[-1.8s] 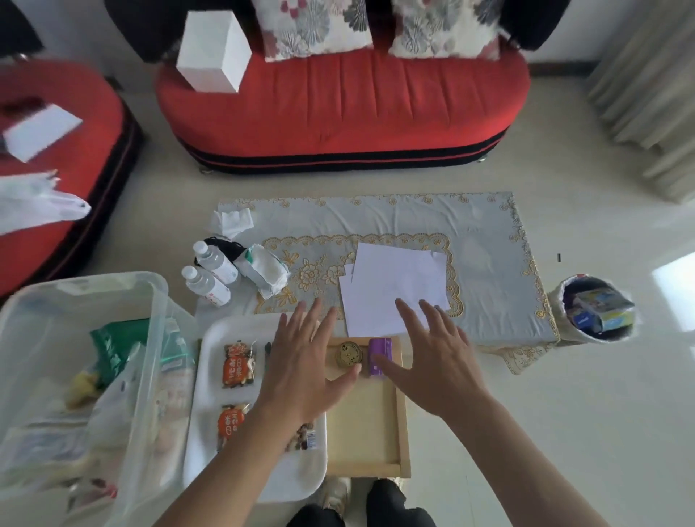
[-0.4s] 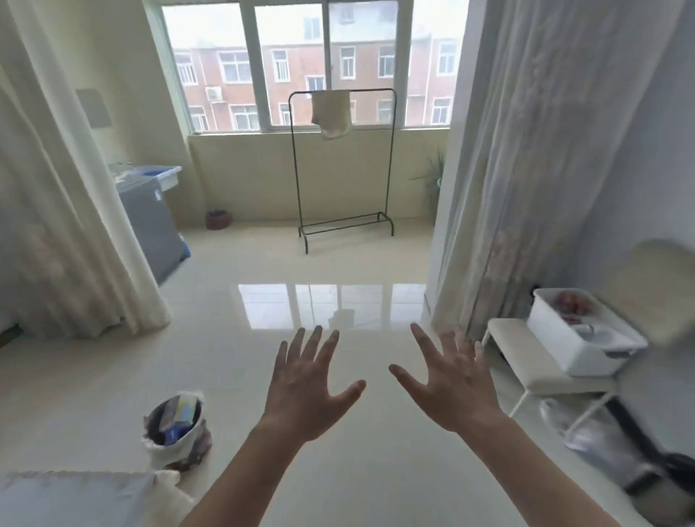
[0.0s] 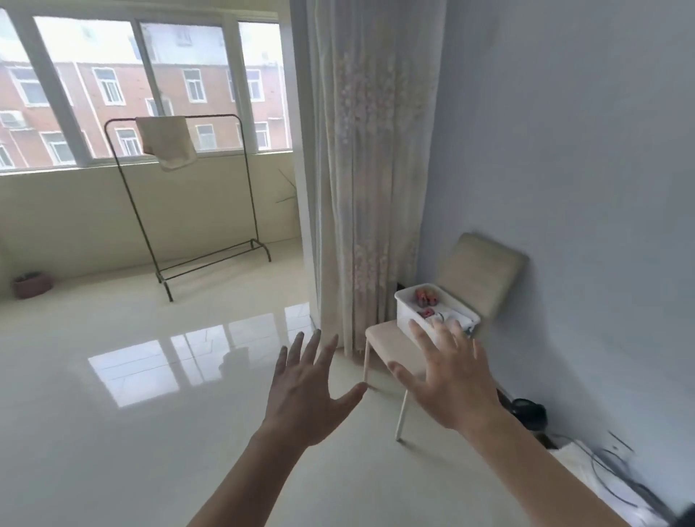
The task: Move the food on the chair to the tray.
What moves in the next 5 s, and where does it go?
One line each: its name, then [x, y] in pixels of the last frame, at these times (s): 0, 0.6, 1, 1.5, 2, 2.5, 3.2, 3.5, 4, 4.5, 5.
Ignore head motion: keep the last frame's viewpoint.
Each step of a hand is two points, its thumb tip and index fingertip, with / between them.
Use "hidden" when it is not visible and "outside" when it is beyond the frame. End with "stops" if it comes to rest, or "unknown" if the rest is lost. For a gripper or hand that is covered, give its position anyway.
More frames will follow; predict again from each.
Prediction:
red can with gold lid: [427, 313] [427, 313] [427, 313] [427, 313] [427, 313] [427, 313] [427, 313] [427, 313] [428, 314] [428, 315] [434, 295]
white drink bottle with green label: [439, 321] [439, 321] [439, 321] [439, 321] [439, 321] [439, 321] [439, 321] [439, 321] [437, 320] [436, 322] [448, 300]
left hand: [365, 379]/[334, 323] [405, 290]/[390, 257] [399, 280]/[392, 254] [419, 269]/[413, 249] [431, 252]/[427, 240] [426, 257]/[427, 250] [427, 288]/[428, 284] [429, 302]/[433, 296] [431, 313]/[434, 307] [429, 314]/[433, 309] [436, 295]/[440, 289]
right hand: [395, 359]/[412, 318] [435, 295]/[461, 277] [425, 285]/[450, 277] [440, 274]/[458, 267] [454, 256]/[469, 253] [443, 259]/[458, 257] [439, 288]/[455, 289] [436, 303]/[451, 303] [433, 311]/[446, 309] [434, 315]/[443, 308] [445, 296]/[455, 285]

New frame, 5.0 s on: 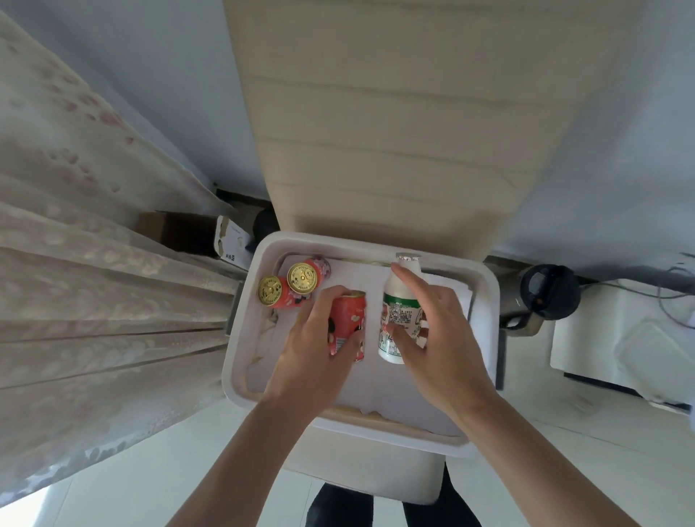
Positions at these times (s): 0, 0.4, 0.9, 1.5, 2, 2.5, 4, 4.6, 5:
red can with gold lid: [347, 322] [454, 300] hidden hidden hidden hidden hidden hidden hidden
white drink bottle with green label: [401, 311] [688, 324] hidden hidden hidden hidden hidden hidden hidden
left hand: [358, 330]/[349, 290] [471, 348]/[503, 234] unknown
right hand: [392, 320]/[399, 263] [651, 379]/outside unknown

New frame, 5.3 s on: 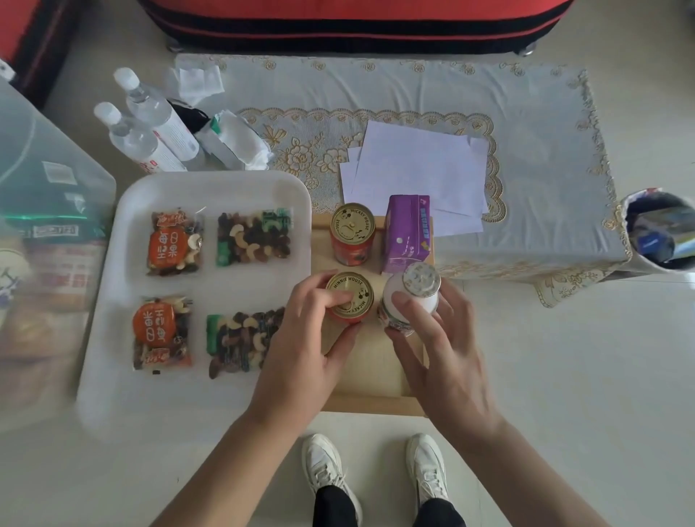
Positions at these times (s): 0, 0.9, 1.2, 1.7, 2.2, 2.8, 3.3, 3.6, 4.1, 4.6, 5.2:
left hand: [358, 321]/[343, 295] [378, 351]/[327, 257] [486, 414]/[309, 152] unknown
right hand: [398, 326]/[399, 292] [432, 385]/[435, 309] unknown

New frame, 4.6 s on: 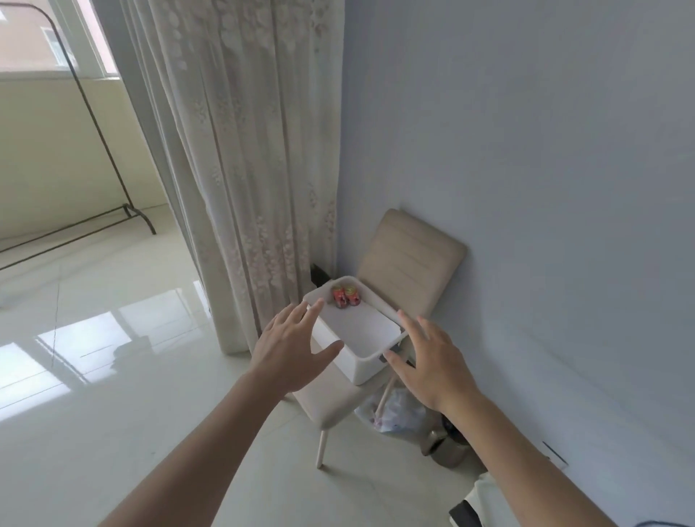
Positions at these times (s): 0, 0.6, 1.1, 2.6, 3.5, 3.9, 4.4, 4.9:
red can with gold lid: [340, 297] [340, 297] [340, 297] [339, 294] [348, 225] [400, 211] [528, 342] hidden
red can with gold lid: [353, 296] [353, 296] [353, 296] [353, 292] [372, 233] [435, 230] [604, 479] hidden
left hand: [343, 339]/[321, 295] [341, 284]/[330, 261] [343, 268]/[334, 254] [343, 293]/[342, 285] [346, 223]/[352, 215] [394, 212]/[406, 199] [518, 340]/[548, 326] unknown
right hand: [387, 348]/[403, 308] [367, 281]/[370, 266] [364, 262]/[364, 254] [349, 294]/[350, 285] [364, 232]/[372, 220] [423, 227]/[438, 211] [572, 456]/[630, 456] unknown

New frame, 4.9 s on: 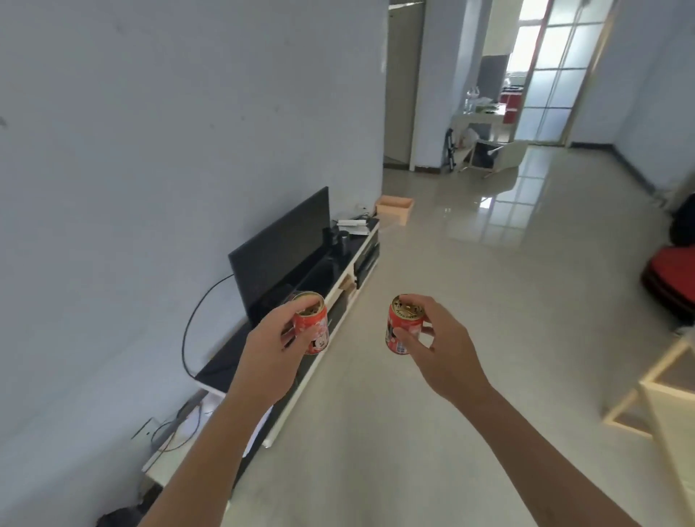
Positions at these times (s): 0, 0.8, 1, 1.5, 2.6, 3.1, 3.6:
red can with gold lid: [311, 323] [565, 286] [614, 277] outside outside outside outside
red can with gold lid: [404, 325] [655, 331] outside outside outside outside outside
left hand: [314, 325]/[317, 300] [556, 292]/[577, 273] [607, 283]/[632, 268] outside outside outside outside
right hand: [397, 333]/[401, 302] [647, 340]/[664, 313] [689, 332]/outside outside outside outside outside

